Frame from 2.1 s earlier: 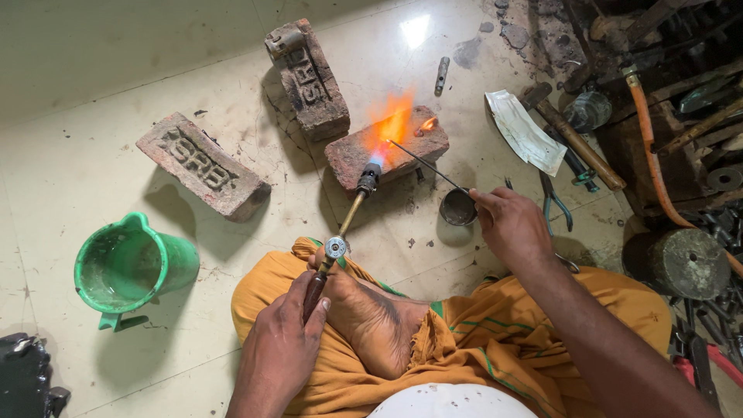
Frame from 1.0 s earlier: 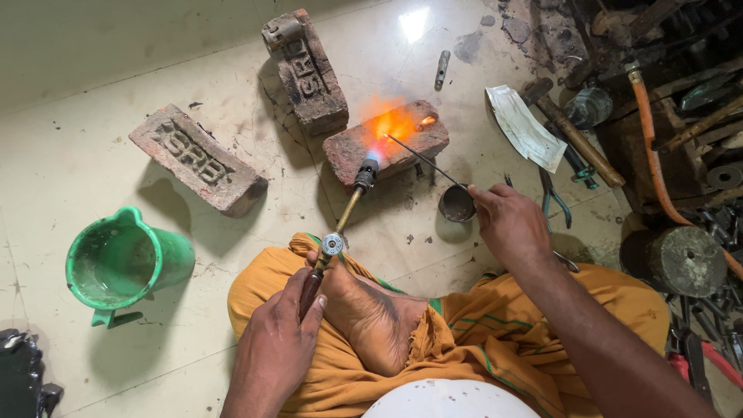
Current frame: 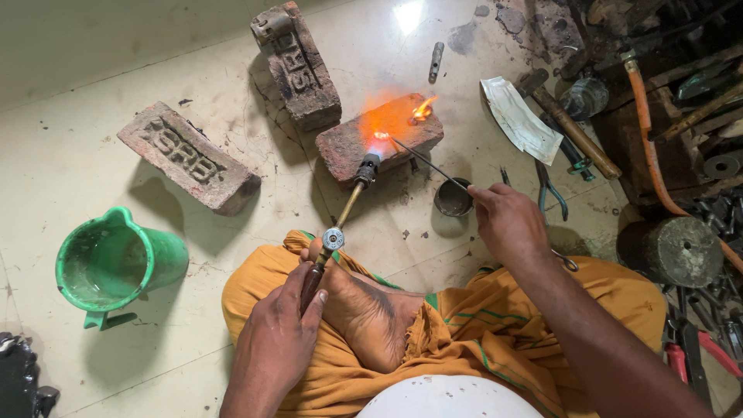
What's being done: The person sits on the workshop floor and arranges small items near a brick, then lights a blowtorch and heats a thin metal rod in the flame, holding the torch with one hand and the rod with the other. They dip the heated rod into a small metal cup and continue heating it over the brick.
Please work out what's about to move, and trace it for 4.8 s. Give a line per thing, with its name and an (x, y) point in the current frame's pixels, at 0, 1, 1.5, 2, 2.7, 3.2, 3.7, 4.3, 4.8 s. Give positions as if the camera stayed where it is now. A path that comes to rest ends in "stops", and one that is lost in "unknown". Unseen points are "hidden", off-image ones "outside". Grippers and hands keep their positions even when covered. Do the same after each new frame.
thin metal rod: (432, 165) (428, 164) (425, 163) (428, 168) (427, 169) (422, 165) (422, 158) stops

